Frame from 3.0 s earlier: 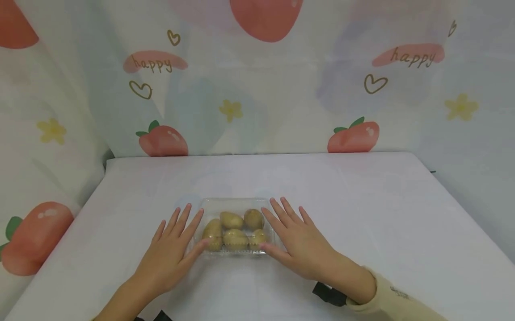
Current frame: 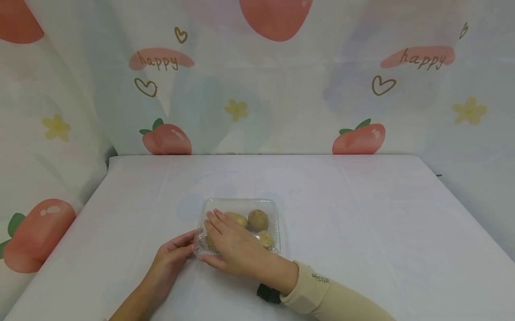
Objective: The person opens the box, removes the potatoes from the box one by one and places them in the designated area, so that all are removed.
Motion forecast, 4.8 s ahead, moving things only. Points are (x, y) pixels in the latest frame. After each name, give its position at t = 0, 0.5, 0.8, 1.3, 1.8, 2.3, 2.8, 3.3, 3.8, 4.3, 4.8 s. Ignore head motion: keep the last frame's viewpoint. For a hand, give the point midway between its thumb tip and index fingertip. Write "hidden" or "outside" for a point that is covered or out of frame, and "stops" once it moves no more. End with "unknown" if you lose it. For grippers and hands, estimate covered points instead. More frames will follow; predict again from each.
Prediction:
left hand: (207, 237) (206, 242) (207, 245) (207, 246) (207, 247) (209, 251) (207, 246) (207, 247) (208, 245) (209, 249) (213, 251)
right hand: (212, 239) (211, 239) (211, 238) (210, 238) (210, 237) (210, 235) (209, 236) (210, 237) (218, 239) (230, 242) (238, 243)

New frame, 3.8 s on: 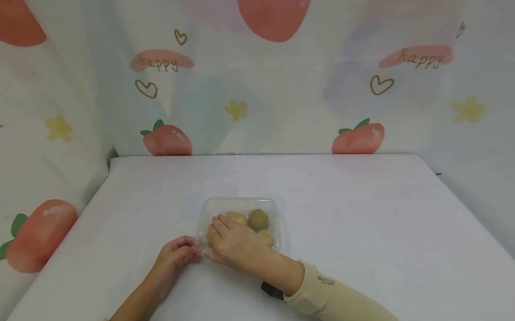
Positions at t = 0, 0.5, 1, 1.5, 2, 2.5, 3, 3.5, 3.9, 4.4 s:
left hand: (208, 245) (210, 248) (214, 250) (221, 251) (231, 253) (242, 253) (255, 254) (263, 253) (269, 253) (271, 253)
right hand: (218, 238) (230, 241) (238, 242) (250, 242) (258, 242) (265, 243) (269, 243) (273, 241) stops

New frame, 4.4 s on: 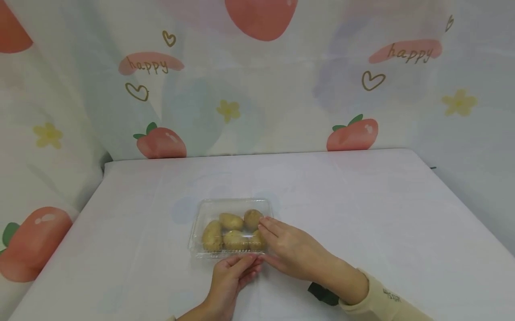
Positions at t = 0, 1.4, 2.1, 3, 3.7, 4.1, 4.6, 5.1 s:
clear plastic clamshell box: (232, 228) (231, 227) (232, 221) (233, 216) stops
left hand: (267, 253) (267, 253) (266, 253) (266, 253) (257, 253) (244, 254) (230, 254) (218, 253)
right hand: (270, 239) (272, 224) (273, 188) (273, 174) (273, 176) (273, 177) (274, 179) (274, 184)

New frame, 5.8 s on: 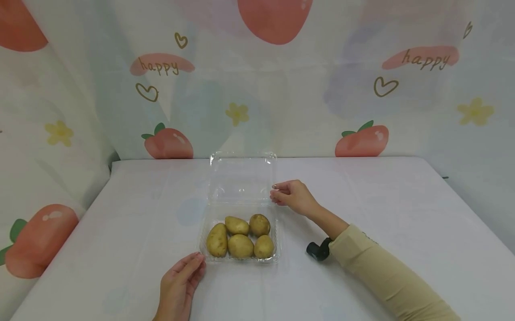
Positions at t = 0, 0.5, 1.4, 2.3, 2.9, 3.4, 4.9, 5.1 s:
right hand: (281, 192) (281, 194) (282, 195) (283, 200) (271, 212) (264, 220) (266, 230) (265, 231)

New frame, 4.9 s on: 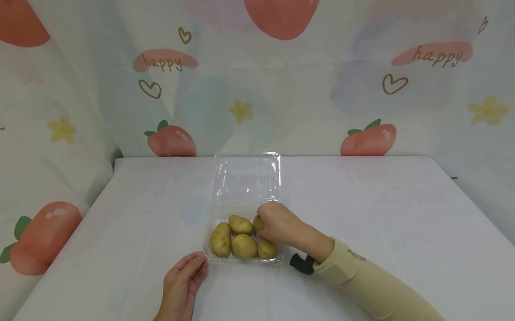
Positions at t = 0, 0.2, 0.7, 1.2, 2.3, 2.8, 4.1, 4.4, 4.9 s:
round brownish potato: (261, 224) (260, 224) (260, 223) (259, 220) (270, 214) (283, 207) (297, 209) stops
right hand: (270, 230) (269, 231) (270, 231) (265, 225) (273, 214) (289, 205) (305, 204) stops

